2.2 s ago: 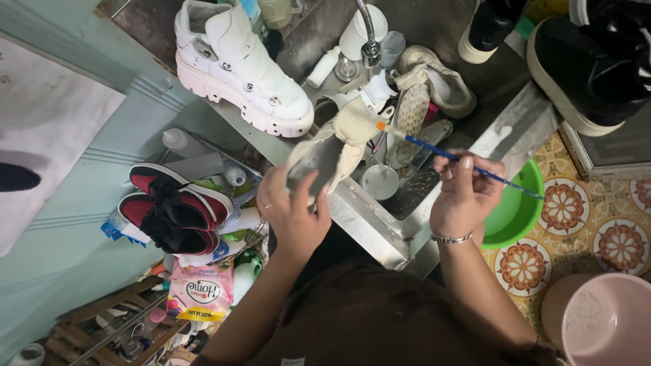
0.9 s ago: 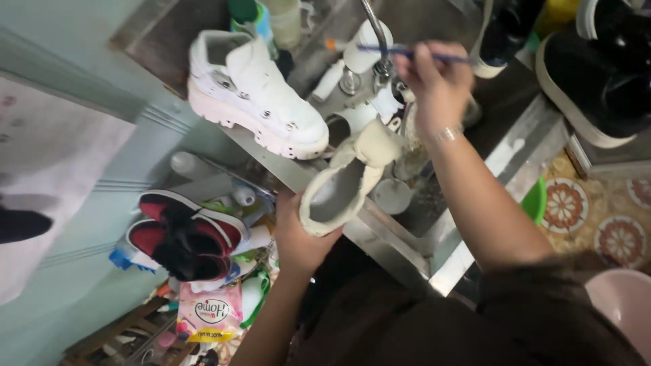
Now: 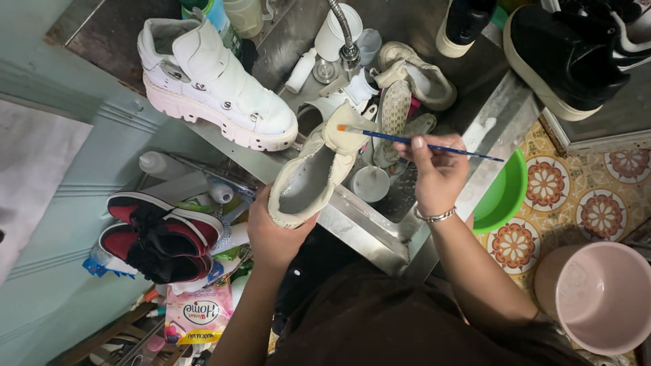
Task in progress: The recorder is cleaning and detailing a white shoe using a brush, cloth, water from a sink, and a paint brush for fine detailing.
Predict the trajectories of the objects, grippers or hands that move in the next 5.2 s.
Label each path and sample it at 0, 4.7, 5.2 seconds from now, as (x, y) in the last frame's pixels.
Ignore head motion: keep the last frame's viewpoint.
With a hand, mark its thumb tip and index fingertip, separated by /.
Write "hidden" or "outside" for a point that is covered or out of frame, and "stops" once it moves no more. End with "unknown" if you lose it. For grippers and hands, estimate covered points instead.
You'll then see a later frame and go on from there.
thin blue paintbrush: (419, 143) (328, 128) (328, 128)
second cream sneaker: (419, 76) (403, 76) (402, 76)
right hand: (420, 141)/(431, 143) (372, 109)/(385, 106) (374, 108)/(378, 109)

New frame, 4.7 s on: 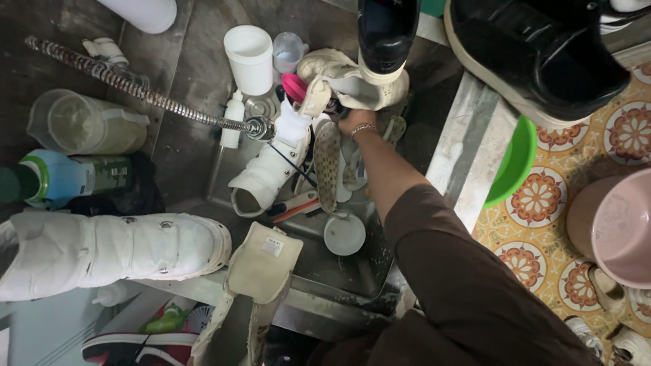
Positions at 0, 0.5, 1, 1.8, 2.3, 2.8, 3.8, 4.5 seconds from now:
cream sneaker with NY logo: hidden hidden hidden (264, 311) (259, 319) (249, 362) (271, 329) (274, 325)
thin blue paintbrush: (292, 164) (292, 164) (292, 164) (295, 155) (298, 148) (131, 109) (385, 224) (399, 244)
second cream sneaker: (353, 83) (351, 89) (344, 94) stops
right hand: (336, 120)/(349, 107) (337, 119)/(343, 116) (339, 141)/(340, 132) (293, 172)/(303, 156) (290, 160)/(291, 158) (111, 132)/(109, 127) (391, 232)/(403, 231) (392, 252)/(411, 253)

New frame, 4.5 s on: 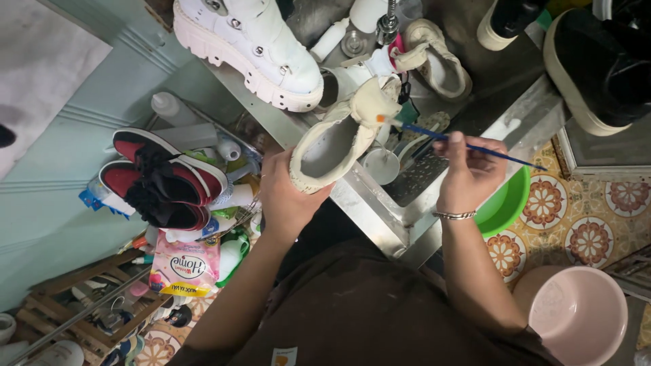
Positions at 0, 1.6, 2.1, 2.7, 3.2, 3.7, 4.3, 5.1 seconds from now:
thin blue paintbrush: (458, 142) hidden outside (395, 127) (390, 144) (397, 148) (414, 144) outside
left hand: (333, 177)/(301, 147) (327, 177)/(308, 134) (325, 176)/(305, 132) (327, 176)/(310, 137) (327, 179)/(309, 140) (326, 180)/(309, 141) (326, 181)/(310, 142) (324, 189)/(308, 151)
right hand: (458, 135)/(473, 141) outside outside (396, 116)/(406, 117) (387, 138)/(402, 138) (386, 143)/(398, 144) (399, 135)/(413, 138) outside

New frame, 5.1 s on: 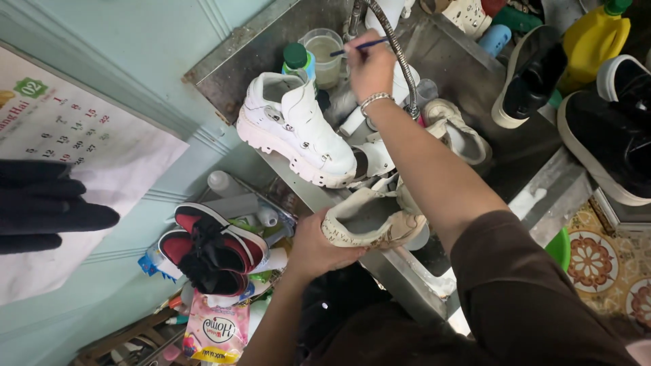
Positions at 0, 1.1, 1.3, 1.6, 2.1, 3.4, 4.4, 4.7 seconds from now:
cream sneaker with NY logo: (374, 216) (381, 216) (380, 217) (379, 217) (381, 216) (385, 239) (379, 235) (376, 233)
thin blue paintbrush: (364, 46) (449, 212) (438, 220) (433, 226) (438, 225) (448, 124) (410, 66) (433, 190)
left hand: (364, 252)/(348, 216) (366, 250)/(351, 212) (367, 251)/(352, 211) (366, 250)/(349, 213) (366, 250)/(349, 213) (349, 268)/(345, 220) (345, 264)/(339, 217) (345, 261)/(340, 215)
right hand: (348, 45)/(353, 45) (444, 208)/(458, 211) (434, 216)/(449, 220) (429, 222)/(443, 225) (429, 221)/(443, 225) (443, 120)/(460, 119) (418, 62)/(424, 66) (447, 183)/(457, 189)

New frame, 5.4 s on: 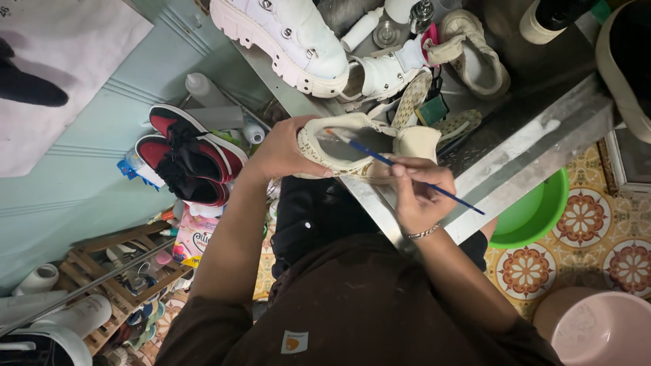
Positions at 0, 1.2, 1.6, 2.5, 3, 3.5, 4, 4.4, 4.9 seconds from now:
cream sneaker with NY logo: (364, 148) (367, 144) (364, 142) (350, 149) (355, 146) (359, 143) stops
thin blue paintbrush: (405, 172) (391, 168) (393, 169) outside outside (429, 146) (393, 162) (382, 166) (372, 171)
right hand: (401, 167)/(417, 171) (382, 161)/(389, 168) (384, 166)/(390, 168) outside outside (430, 138)/(446, 143) (385, 157)/(394, 160) (369, 158)/(377, 163) (369, 162)/(370, 169)

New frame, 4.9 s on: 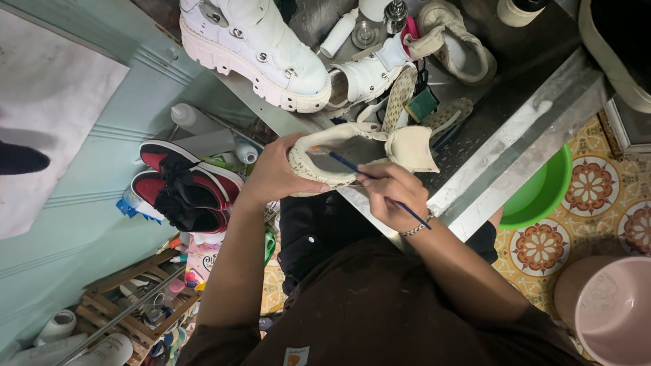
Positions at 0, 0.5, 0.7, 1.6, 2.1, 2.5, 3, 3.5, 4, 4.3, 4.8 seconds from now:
cream sneaker with NY logo: (358, 155) (360, 154) (356, 155) (353, 168) (349, 164) (349, 152) (373, 151) (390, 159) stops
thin blue paintbrush: (372, 187) (392, 181) (387, 184) outside outside (419, 37) (516, 187) (457, 235) (454, 247) (457, 236) (465, 231)
left hand: (326, 191)/(319, 149) (326, 190)/(318, 144) (325, 191)/(318, 146) (323, 203)/(315, 161) (328, 202)/(313, 158) (328, 193)/(309, 151) (351, 188)/(333, 163) (368, 198)/(353, 175) (367, 199)/(355, 176) (365, 200)/(353, 176) (360, 194)/(351, 169)
right hand: (368, 178)/(371, 186) (381, 174)/(386, 181) (378, 180)/(384, 185) outside outside outside (543, 183)/(546, 198) (449, 227)/(465, 232) (437, 239)/(445, 243) (437, 229)/(445, 234) (461, 226)/(478, 232)

